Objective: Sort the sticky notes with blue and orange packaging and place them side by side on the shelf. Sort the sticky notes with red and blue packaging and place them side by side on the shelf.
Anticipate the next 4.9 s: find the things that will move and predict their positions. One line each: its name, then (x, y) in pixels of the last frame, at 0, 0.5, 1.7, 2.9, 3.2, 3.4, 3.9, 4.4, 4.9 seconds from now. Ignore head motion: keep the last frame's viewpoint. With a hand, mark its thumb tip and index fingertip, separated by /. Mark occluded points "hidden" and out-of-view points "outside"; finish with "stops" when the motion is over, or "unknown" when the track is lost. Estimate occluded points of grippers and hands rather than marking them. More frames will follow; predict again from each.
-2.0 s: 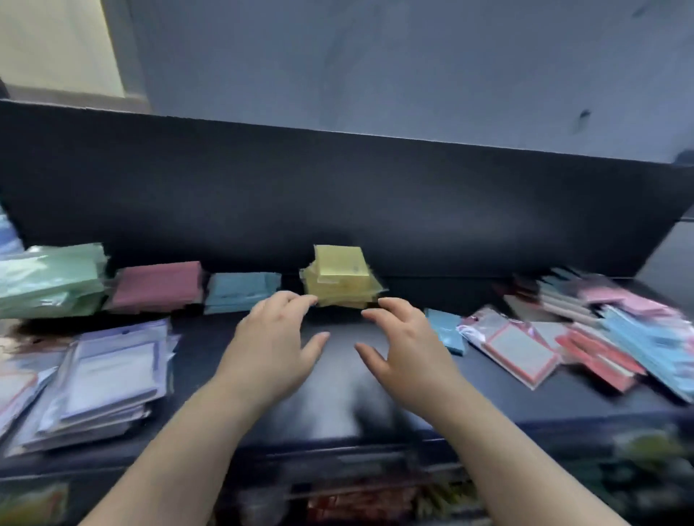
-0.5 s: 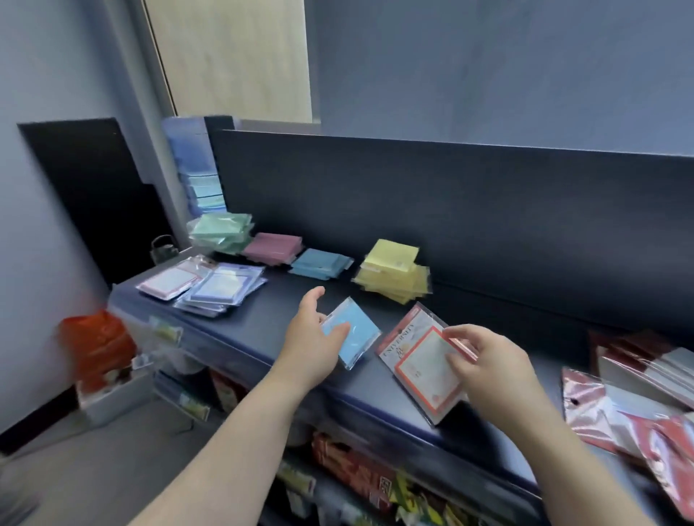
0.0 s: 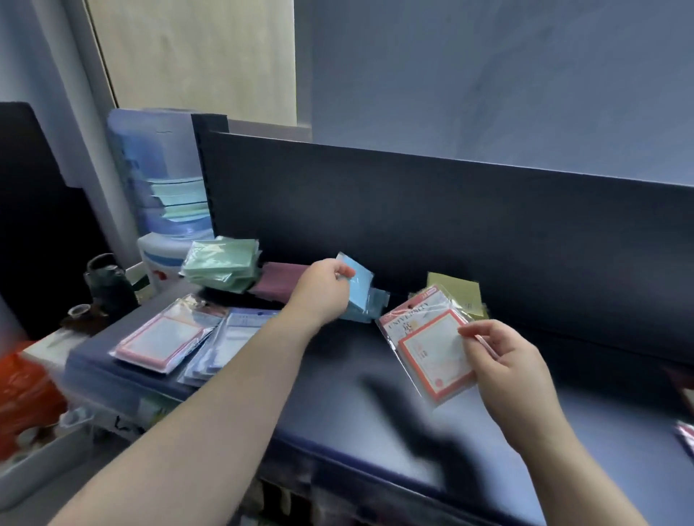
orange-bordered white sticky note pack: (432, 345) (342, 300) (147, 340) stops
red pack of white sticky notes: hidden hidden hidden outside outside outside (597, 397) (478, 396) (284, 343)
blue sticky note pack: hidden hidden hidden outside outside outside outside (615, 409) (374, 311)
left hand: (337, 277)/(355, 273) (317, 282)/(323, 291) (305, 320)/(307, 287) outside outside outside/(682, 398) (550, 381)/(534, 348) (421, 364)/(421, 349) (227, 307)/(226, 300)
right hand: (468, 337)/(457, 336) (377, 316)/(362, 297) (334, 358)/(351, 335) outside outside outside outside (619, 453)/(609, 404) (367, 334)/(372, 308)

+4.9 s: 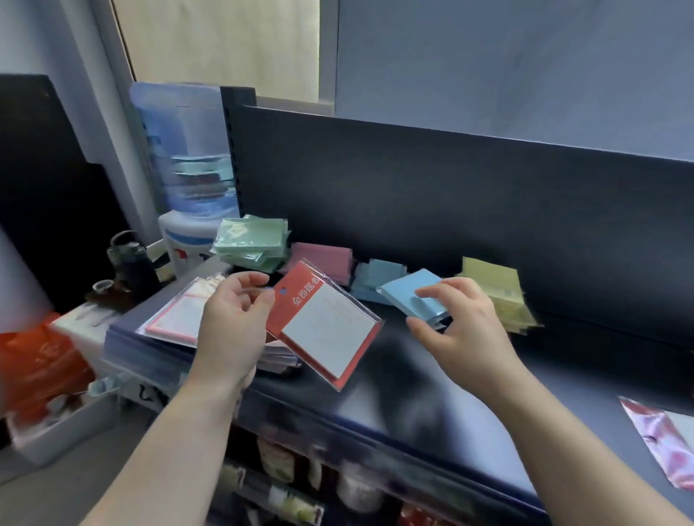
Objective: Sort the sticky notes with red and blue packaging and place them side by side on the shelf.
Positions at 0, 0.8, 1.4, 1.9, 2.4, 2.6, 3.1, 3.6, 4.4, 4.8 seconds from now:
red pack of white sticky notes: (322, 323) (279, 308) (405, 363) stops
blue sticky note pack: (415, 295) (381, 273) (381, 273) (381, 273) (381, 273) (381, 273) (381, 273) (381, 273) (381, 273) hidden
red pack of white sticky notes: outside outside outside outside outside outside outside (575, 391) (351, 344) (371, 370)
large blue sticky note pack: outside outside outside outside outside outside outside (683, 394) (387, 268) (385, 274)
left hand: (268, 286)/(268, 278) (226, 259)/(222, 254) (365, 299)/(371, 280) (590, 397)/(588, 364) outside outside outside (526, 343)/(538, 345) (347, 289)/(345, 297) (380, 303)/(380, 308)
right hand: (410, 317)/(413, 291) (306, 275)/(318, 260) (423, 357)/(443, 323) (671, 425)/(677, 388) outside outside outside outside (409, 278)/(392, 257) (420, 298)/(397, 264)

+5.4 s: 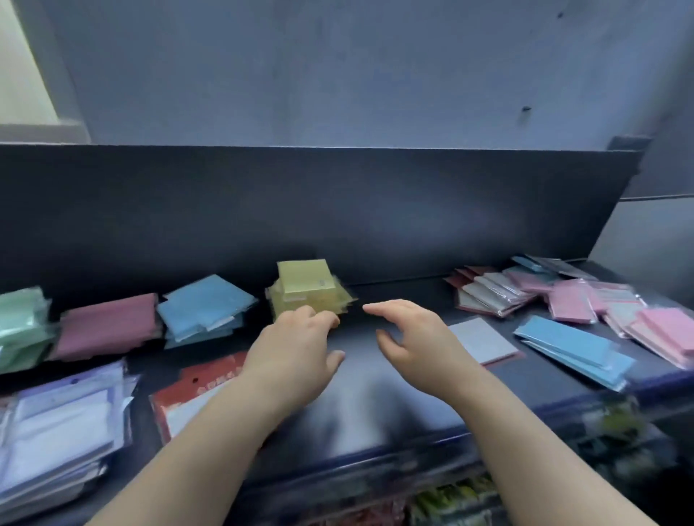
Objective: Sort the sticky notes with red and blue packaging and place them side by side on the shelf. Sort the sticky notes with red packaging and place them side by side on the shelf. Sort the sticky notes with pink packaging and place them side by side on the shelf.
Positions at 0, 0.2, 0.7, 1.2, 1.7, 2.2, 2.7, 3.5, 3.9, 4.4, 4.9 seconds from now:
red pack of white sticky notes: (477, 342) (477, 342) (488, 340) (489, 343) (493, 339) (389, 371) (219, 435) (202, 421) (189, 416) stops
red pack of white sticky notes: (499, 282) (499, 282) (499, 282) (496, 277) (497, 264) (396, 315) (237, 383) (250, 381) (252, 386) stops
left hand: (348, 341)/(340, 310) (432, 348)/(412, 315) (498, 368)/(446, 306) (502, 372)/(450, 303) (506, 368)/(457, 297) (406, 411)/(354, 329) (208, 484)/(213, 389) (170, 390)/(181, 333) (354, 364)/(342, 317) (549, 322)/(527, 286) (555, 297)/(522, 271)
right hand: (379, 329)/(361, 303) (450, 330)/(430, 304) (541, 301)/(519, 274) (519, 301)/(494, 288) (545, 274)/(524, 263) (469, 321)/(432, 310) (291, 407)/(258, 391) (228, 453)/(219, 415) (401, 370)/(392, 340) (587, 317)/(570, 290) (585, 331)/(572, 290)

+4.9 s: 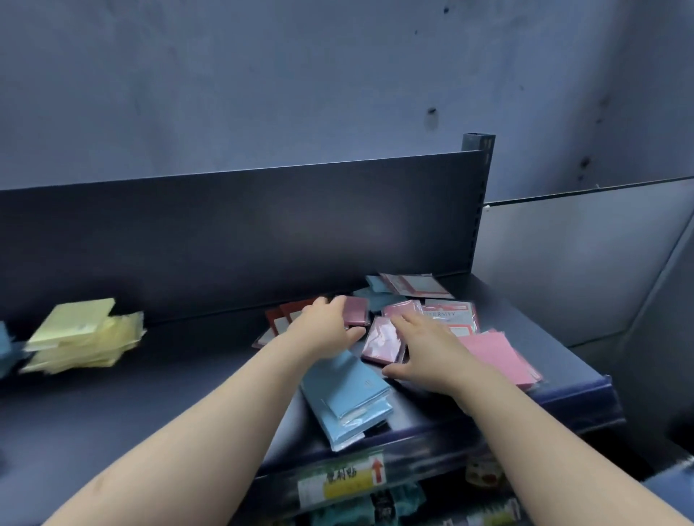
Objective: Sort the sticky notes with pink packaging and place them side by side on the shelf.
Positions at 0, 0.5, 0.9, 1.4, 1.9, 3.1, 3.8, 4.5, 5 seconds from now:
small pink sticky note pack: (355, 311) (356, 305) (276, 302) outside outside outside stops
small pink sticky note pack: (383, 341) (386, 335) (322, 316) (36, 359) outside hidden hidden hidden hidden
small pink sticky note pack: (404, 312) (404, 312) (404, 312) (404, 312) (404, 312) (404, 312) (404, 312) (378, 307) (212, 347)
large pink sticky note pack: (499, 357) (499, 357) (499, 357) (499, 357) (499, 357) (499, 357) (499, 357) (450, 345) (271, 354)
left hand: (362, 327)/(343, 296) (359, 324)/(335, 300) (284, 323)/(270, 308) outside outside (70, 355)/(80, 318) (385, 345)/(375, 304) (391, 333)/(373, 287) (233, 375)/(210, 307)
right hand: (381, 368)/(388, 317) (388, 352)/(393, 323) (317, 339)/(326, 301) outside/(31, 335) outside (86, 362)/(116, 313) (409, 341)/(417, 309) (428, 350)/(438, 311) (257, 370)/(261, 320)

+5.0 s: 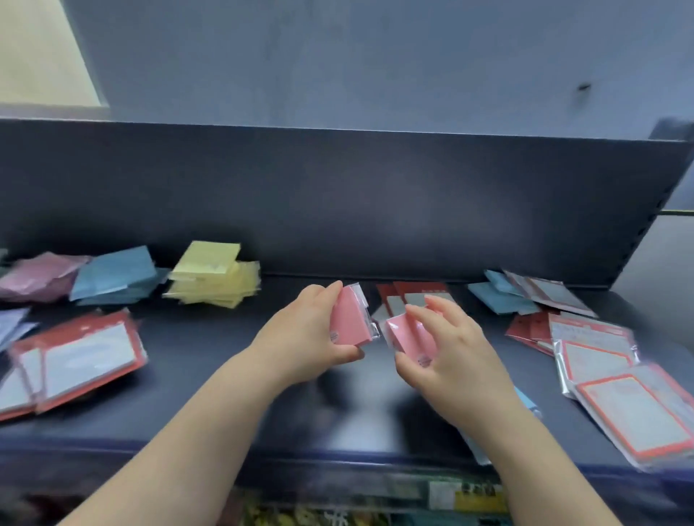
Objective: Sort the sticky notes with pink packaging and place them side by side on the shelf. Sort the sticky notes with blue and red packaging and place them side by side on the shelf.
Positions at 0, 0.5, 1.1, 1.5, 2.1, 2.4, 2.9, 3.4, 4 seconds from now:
small pink sticky note pack: (350, 316) outside outside outside (40, 256) (26, 252) stops
large pink sticky note pack: (411, 337) (111, 339) (10, 274) (23, 263) (46, 263) stops
left hand: (369, 349)/(347, 273) outside outside outside (24, 274)/(47, 241) (55, 277)/(92, 230) (198, 400)/(241, 325) (426, 477)/(456, 398) (444, 386)/(513, 355)
right hand: (397, 352)/(402, 299) (65, 361)/(88, 306) outside/(13, 263) outside/(21, 240) (15, 285)/(78, 225) (50, 303)/(115, 245) (206, 408)/(266, 346) outside/(517, 483) (595, 435)/(655, 393)

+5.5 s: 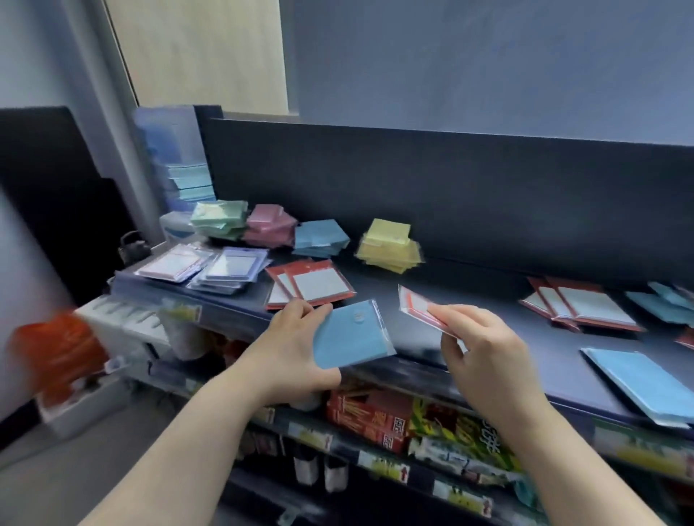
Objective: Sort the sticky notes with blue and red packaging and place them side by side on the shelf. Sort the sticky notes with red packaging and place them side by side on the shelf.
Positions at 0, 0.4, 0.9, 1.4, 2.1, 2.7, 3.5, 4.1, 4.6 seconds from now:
large blue sticky note pack: (352, 334) (218, 296) (99, 269) (107, 260) (303, 227) (319, 221) hidden hidden hidden
orange-bordered white sticky note pack: (425, 311) (285, 270) (166, 247) (166, 255) (166, 255) hidden hidden hidden hidden
left hand: (345, 370)/(335, 297) (211, 323)/(215, 266) (93, 292)/(99, 253) (111, 283)/(102, 241) (298, 245)/(303, 213) (391, 240)/(383, 216) (615, 326)/(603, 295) (627, 337)/(602, 288) (581, 303)/(606, 294)
right hand: (450, 337)/(434, 310) (299, 285)/(286, 265) (182, 257)/(169, 248) (154, 264)/(169, 246) (321, 262)/(337, 240) (414, 277)/(427, 252) (652, 333)/(689, 306) outside outside

